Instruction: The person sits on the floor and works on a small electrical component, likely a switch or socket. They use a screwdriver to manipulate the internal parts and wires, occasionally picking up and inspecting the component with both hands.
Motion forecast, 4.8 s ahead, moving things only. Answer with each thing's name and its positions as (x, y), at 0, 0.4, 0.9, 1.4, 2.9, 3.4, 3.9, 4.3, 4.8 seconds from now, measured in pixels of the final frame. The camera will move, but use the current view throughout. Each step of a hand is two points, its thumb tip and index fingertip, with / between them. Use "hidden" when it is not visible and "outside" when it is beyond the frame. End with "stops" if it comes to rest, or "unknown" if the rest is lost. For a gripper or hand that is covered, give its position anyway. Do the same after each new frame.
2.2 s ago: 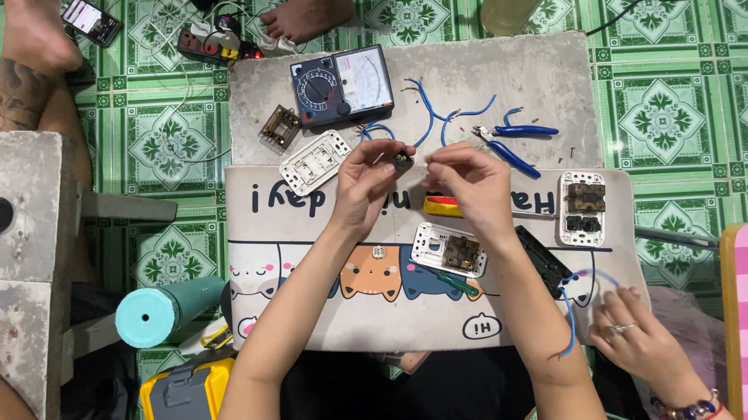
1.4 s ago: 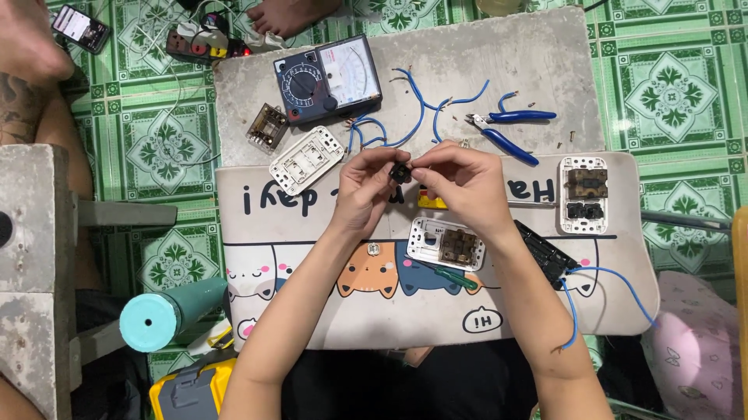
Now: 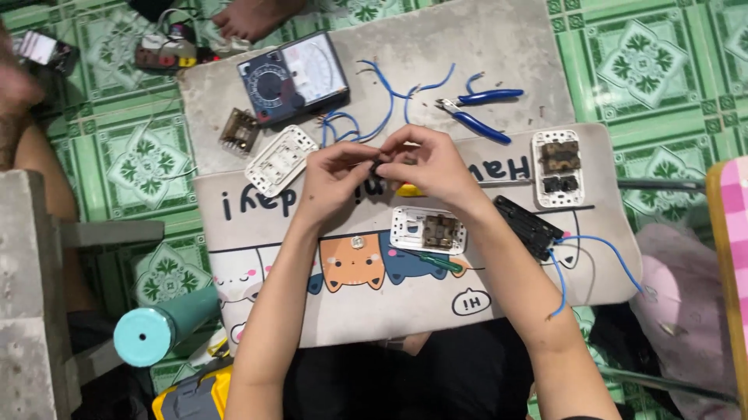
small black switch module: (376, 169) (379, 163) (376, 164) (372, 169) hidden (356, 211) (358, 215) (360, 214) hidden
small white switch rocker piece: (356, 241) (356, 241) (356, 241) (356, 241) (355, 250) (349, 249) (343, 248) stops
left hand: (375, 163)/(379, 150) (376, 159)/(380, 148) (372, 158)/(377, 146) (367, 157)/(374, 144) (363, 261)/(358, 249) (352, 265)/(354, 269) (343, 259)/(337, 242) (340, 260)/(340, 262) (332, 260)/(324, 260)
right hand: (377, 172)/(381, 148) (384, 167)/(382, 141) (396, 143)/(390, 134) (383, 177)/(366, 153) (354, 215)/(350, 207) (364, 217)/(358, 211) (366, 219)/(355, 215) (361, 209)/(352, 208) (356, 224)/(346, 226)

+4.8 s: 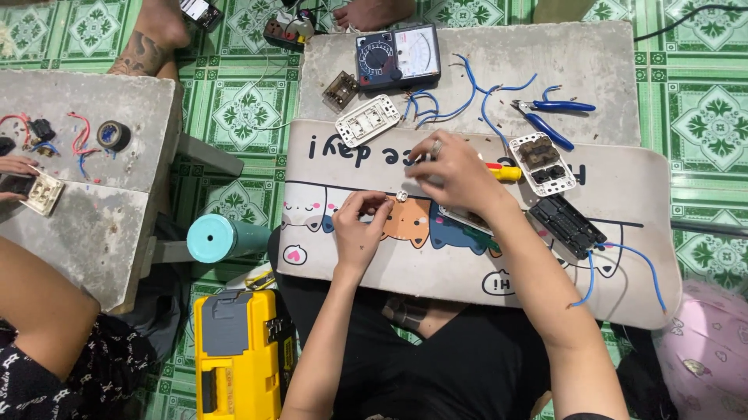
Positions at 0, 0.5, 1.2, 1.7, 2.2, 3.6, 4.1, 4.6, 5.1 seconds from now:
small white switch rocker piece: (401, 196) (417, 165) (442, 118) (427, 109) (433, 107) hidden (425, 106) stops
left hand: (390, 201)/(384, 197) (378, 197)/(384, 189) (450, 119)/(449, 96) (433, 121)/(422, 96) (430, 108)/(428, 97) (432, 107)/(432, 94) (420, 101)/(425, 87) (415, 95)/(422, 82) (419, 100)/(425, 79)
right hand: (417, 178)/(409, 177) (405, 197)/(406, 195) (447, 123)/(444, 117) (430, 130)/(432, 130) (445, 124)/(445, 126) (439, 132)/(439, 135) (437, 130)/(438, 132) (444, 126)/(442, 131) (448, 127)/(446, 131)

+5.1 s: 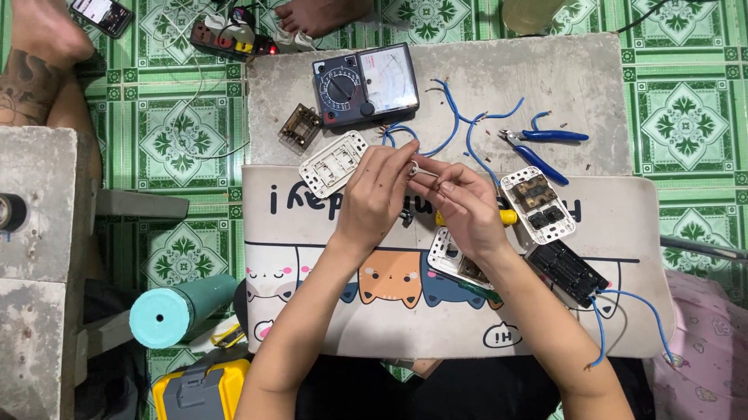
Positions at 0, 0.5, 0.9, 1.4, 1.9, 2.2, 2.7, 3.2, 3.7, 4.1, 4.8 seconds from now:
small white switch rocker piece: (414, 169) (414, 171) (419, 170) (419, 170) (417, 171) (416, 172) (418, 173) (418, 173) (431, 183) stops
left hand: (410, 162)/(417, 140) (408, 172)/(413, 138) (412, 167)/(421, 163) (406, 168)/(416, 167) (411, 174)/(421, 162) (413, 170)/(422, 159) (415, 173)/(419, 155) (416, 175)/(418, 154) (434, 192)/(429, 156) stops
right hand: (443, 185)/(440, 187) (435, 189)/(432, 189) (429, 194)/(427, 192) (442, 186)/(440, 187) (443, 186)/(439, 188) (443, 186)/(441, 187) (455, 181)/(448, 181) (449, 180)/(446, 179) (445, 178)/(442, 176) stops

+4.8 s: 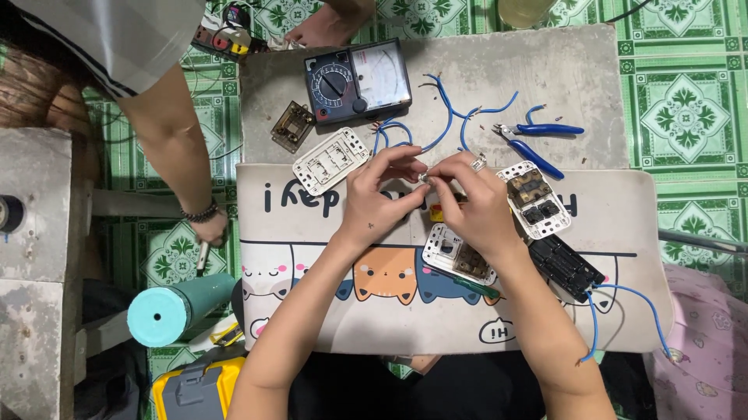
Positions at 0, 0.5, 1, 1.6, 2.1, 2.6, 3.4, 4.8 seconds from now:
small black switch module: (399, 212) (399, 212) (399, 212) (399, 212) (399, 212) (399, 212) hidden (431, 178)
left hand: (428, 185)/(421, 150) (427, 187)/(424, 149) (425, 182)/(410, 136) (427, 185)/(408, 138) (429, 192)/(411, 139) (428, 200)/(414, 141) (430, 199)/(417, 140) (426, 189)/(418, 153)

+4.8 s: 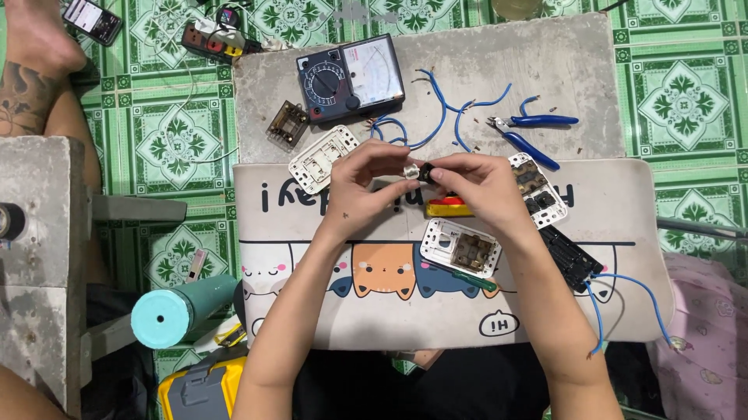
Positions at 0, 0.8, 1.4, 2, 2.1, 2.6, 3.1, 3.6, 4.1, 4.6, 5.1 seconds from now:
small black switch module: (427, 173) (424, 172) (425, 173) (421, 171) (417, 165) (392, 141) (330, 116) (366, 129) (416, 154) (420, 156) (411, 161)
small white switch rocker piece: (411, 171) (408, 171) (409, 171) (406, 171) (402, 165) (378, 143) (315, 119) (350, 130) (404, 153) (396, 155) (399, 157)
left hand: (422, 183)/(412, 148) (416, 181)/(403, 137) (419, 184)/(397, 130) (418, 183)/(398, 132) (413, 177)/(389, 125) (387, 152)/(354, 107) (326, 124)/(278, 92) (358, 138)/(319, 102) (410, 163)/(382, 118) (403, 163)/(376, 117) (405, 166)/(378, 116)
right hand: (435, 174)/(430, 163) (422, 189)/(422, 159) (424, 188)/(424, 162) (447, 166)/(438, 148) (484, 147)/(466, 128) (481, 161)/(473, 159) (461, 189)/(460, 185) (457, 176)/(455, 178) (422, 175)/(421, 173) (441, 167)/(436, 171) (437, 157)/(432, 159)

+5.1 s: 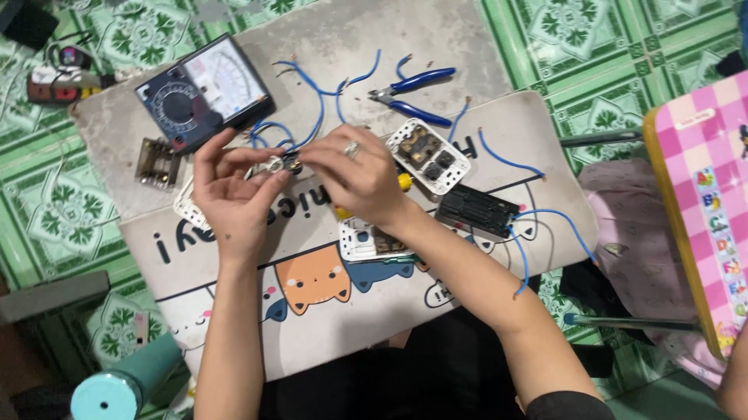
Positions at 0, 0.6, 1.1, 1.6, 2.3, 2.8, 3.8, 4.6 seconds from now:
small black switch module: (292, 163) (279, 167) (290, 168) (292, 169) (298, 172) (298, 172) (310, 169) (298, 166)
small white switch rocker piece: (275, 165) (265, 172) (273, 175) (276, 175) (282, 179) (282, 179) (291, 170) (278, 167)
left hand: (286, 171)/(230, 129) (283, 178)/(225, 137) (290, 181)/(238, 140) (293, 182)/(244, 142) (298, 185)/(248, 146) (298, 183)/(250, 146) (301, 181)/(248, 133) (288, 177)/(234, 130)
right hand: (304, 155)/(298, 161) (310, 153)/(307, 146) (302, 167)/(303, 158) (303, 165)/(301, 157) (308, 169)/(300, 153) (308, 171)/(304, 156) (318, 168)/(311, 157) (308, 183)/(302, 148)

